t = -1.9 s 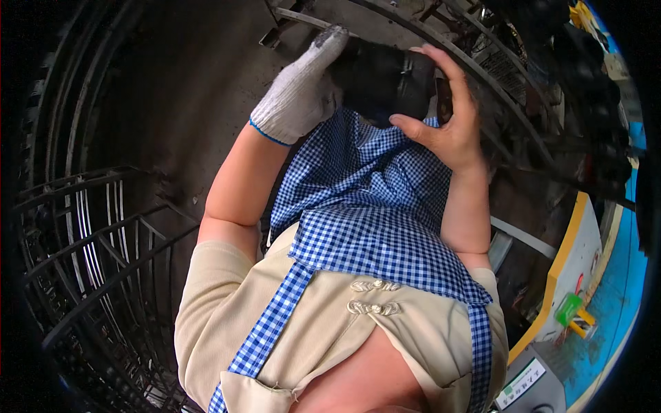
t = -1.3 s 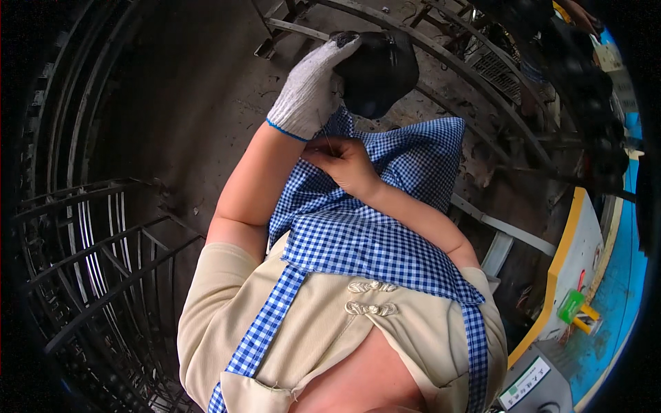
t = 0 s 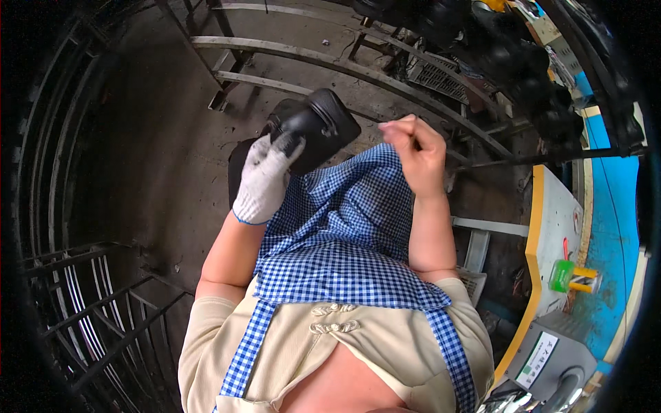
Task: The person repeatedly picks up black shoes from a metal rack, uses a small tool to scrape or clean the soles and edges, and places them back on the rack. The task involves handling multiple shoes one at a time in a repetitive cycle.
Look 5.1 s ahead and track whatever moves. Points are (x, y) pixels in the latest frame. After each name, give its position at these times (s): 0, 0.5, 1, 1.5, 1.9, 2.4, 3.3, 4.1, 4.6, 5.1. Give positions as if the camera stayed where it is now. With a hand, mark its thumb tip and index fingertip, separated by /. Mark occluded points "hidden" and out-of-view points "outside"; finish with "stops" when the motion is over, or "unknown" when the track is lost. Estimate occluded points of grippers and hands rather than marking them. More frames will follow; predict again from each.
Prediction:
black leather shoe: (313, 129) (319, 132) (332, 136) (330, 140) (329, 139) (321, 137) (296, 119) (319, 129) (310, 128) (301, 184)
small scraping knife: hidden (353, 169) (381, 141) (393, 144) (395, 146) (399, 127) hidden (358, 155) (376, 154) (398, 152)
left hand: (296, 139)/(308, 130) (323, 156)/(324, 156) (321, 145)/(329, 143) (330, 149)/(339, 149) (336, 152)/(341, 158) (330, 148)/(334, 156) (329, 156)/(320, 165) (317, 144)/(326, 135) (248, 131)/(217, 89) (315, 165)/(307, 111)
right hand: (384, 132)/(382, 121) (359, 156)/(358, 145) (349, 136)/(356, 136) (363, 136)/(372, 142) (370, 136)/(375, 143) (367, 128)/(371, 144) (349, 136)/(366, 145) (372, 142)/(355, 127) (379, 163)/(345, 150) (375, 154)/(373, 137)

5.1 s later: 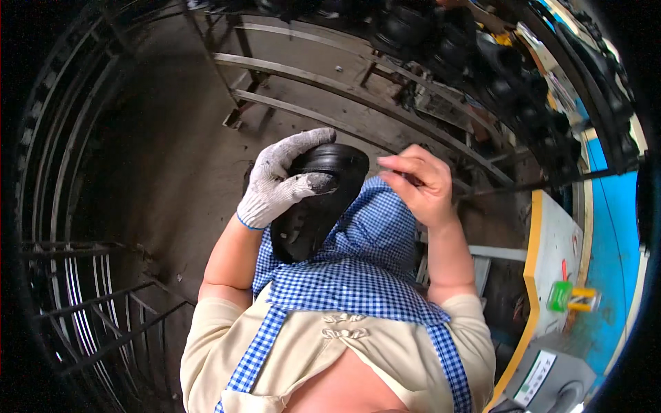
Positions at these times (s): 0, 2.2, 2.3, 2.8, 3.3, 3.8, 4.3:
black leather shoe: (318, 201) (320, 181) (320, 182) (515, 96) hidden hidden hidden
left hand: (332, 185)/(326, 135) (249, 159)/(246, 113) (246, 162)/(246, 114) (244, 149)/(270, 132) (275, 170)/(294, 163) (279, 173)/(295, 166) (301, 184)/(312, 176)
right hand: (384, 178)/(383, 163) (380, 223)/(389, 186) (378, 233)/(383, 191) (536, 202)/(543, 180) unknown

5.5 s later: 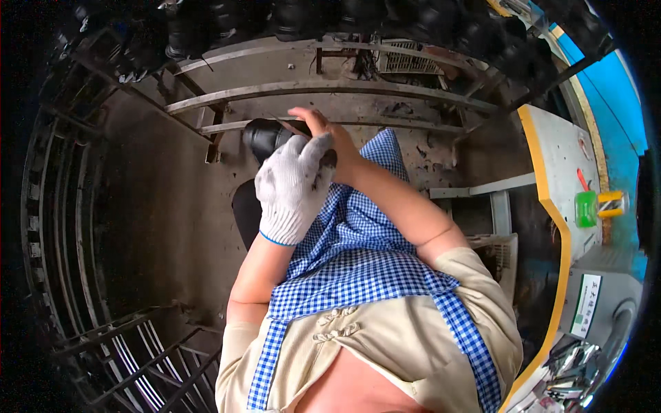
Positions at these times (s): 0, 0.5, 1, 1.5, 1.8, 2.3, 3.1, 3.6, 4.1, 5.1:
black leather shoe: (271, 139) (306, 135) (360, 105) (310, 160) (310, 155) (305, 157) (296, 149) (270, 209) (288, 217) (297, 221)
small scraping knife: hidden hidden (438, 90) (356, 153) (344, 153) (386, 109) hidden hidden (296, 168) (307, 175)
left hand: (322, 167)/(325, 140) (257, 166)/(258, 150) (274, 172)/(272, 151) (302, 160)/(307, 148) (319, 178)/(320, 159) (311, 178)/(309, 163) (249, 196)/(205, 174) (263, 192)/(243, 141) (295, 198)/(274, 152) (302, 201)/(283, 160)
right hand: (294, 161)/(293, 110) (315, 147)/(332, 107) (396, 109)/(411, 86) (329, 176)/(331, 126) (341, 158)/(337, 143) (352, 131)/(346, 134) (375, 159)/(339, 159) (339, 170)/(323, 153) (336, 170)/(300, 163) (344, 176)/(313, 170)

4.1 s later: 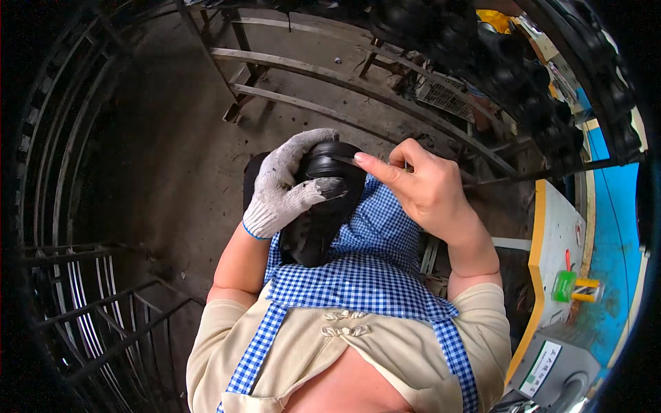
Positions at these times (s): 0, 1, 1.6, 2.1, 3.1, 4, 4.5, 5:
black leather shoe: (322, 204) (328, 211) (329, 212) (316, 197) (339, 147) hidden hidden hidden
small scraping knife: (351, 161) (358, 172) (375, 169) (405, 163) (426, 155) hidden hidden hidden
left hand: (342, 189)/(329, 137) (345, 195)/(333, 147) (347, 195)/(335, 147) (313, 178)/(308, 127) (249, 128)/(259, 118) (273, 149)/(281, 139) (283, 159)/(288, 149) (279, 165)/(284, 156)
right hand: (386, 177)/(361, 158) (389, 185)/(369, 170) (408, 181)/(386, 168) (395, 180)/(397, 143) (407, 177)/(398, 157) unknown

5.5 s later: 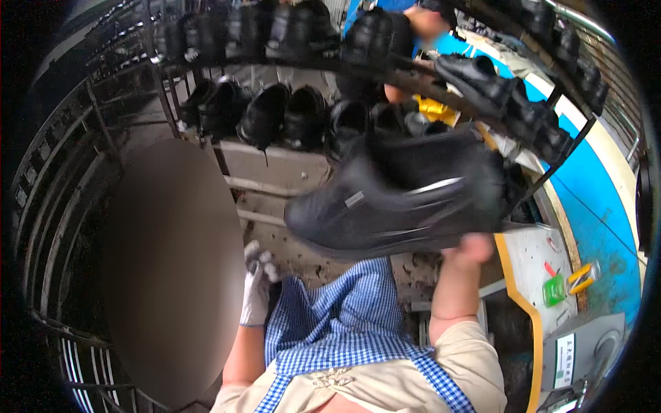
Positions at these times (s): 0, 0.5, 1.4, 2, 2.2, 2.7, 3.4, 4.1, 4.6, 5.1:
black leather shoe: (398, 198) (318, 269) (319, 262) (307, 265) (293, 277) (310, 304) (319, 310) (285, 282) (310, 268) (350, 237)
small scraping knife: hidden (352, 267) (355, 279) (348, 284) (346, 287) (337, 293) (357, 277) hidden hidden hidden
left hand: (259, 266)/(257, 247) (306, 262)/(293, 231) (314, 279)/(311, 249) (266, 253)/(240, 226) (283, 263)/(264, 234) (326, 295)/(317, 260) (336, 303)/(332, 271) (215, 257)/(238, 241) (242, 251)/(248, 245) (244, 255)/(258, 245)
right hand: (462, 226)/(473, 168) (334, 284)/(336, 239) (357, 257)/(342, 257) (354, 280)/(334, 276) (339, 281)/(333, 278) (350, 276)/(338, 270) (358, 282)/(359, 277) (340, 309)/(338, 276) (363, 278)/(355, 269) (418, 267)/(411, 234)

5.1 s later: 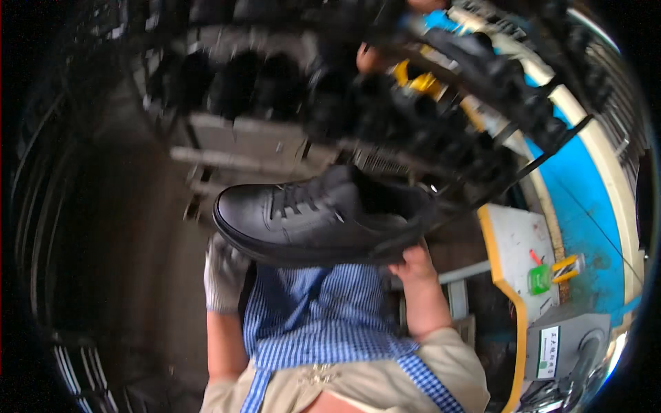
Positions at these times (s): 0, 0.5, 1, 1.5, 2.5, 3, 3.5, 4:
black leather shoe: (325, 219) hidden outside hidden hidden hidden hidden hidden
black leather shoe: hidden hidden hidden hidden (263, 251) (283, 288) (246, 265) (284, 232)
small scraping knife: hidden hidden hidden hidden hidden (323, 257) (324, 290) (356, 226)
left hand: (211, 242)/(226, 229) (229, 245)/(235, 240) (233, 252)/(238, 247) (243, 259)/(248, 251) (240, 222)/(225, 193) (278, 270)/(264, 224) (175, 234)/(201, 210) (208, 238)/(222, 231)
right hand: (399, 254)/(392, 216) outside outside unknown

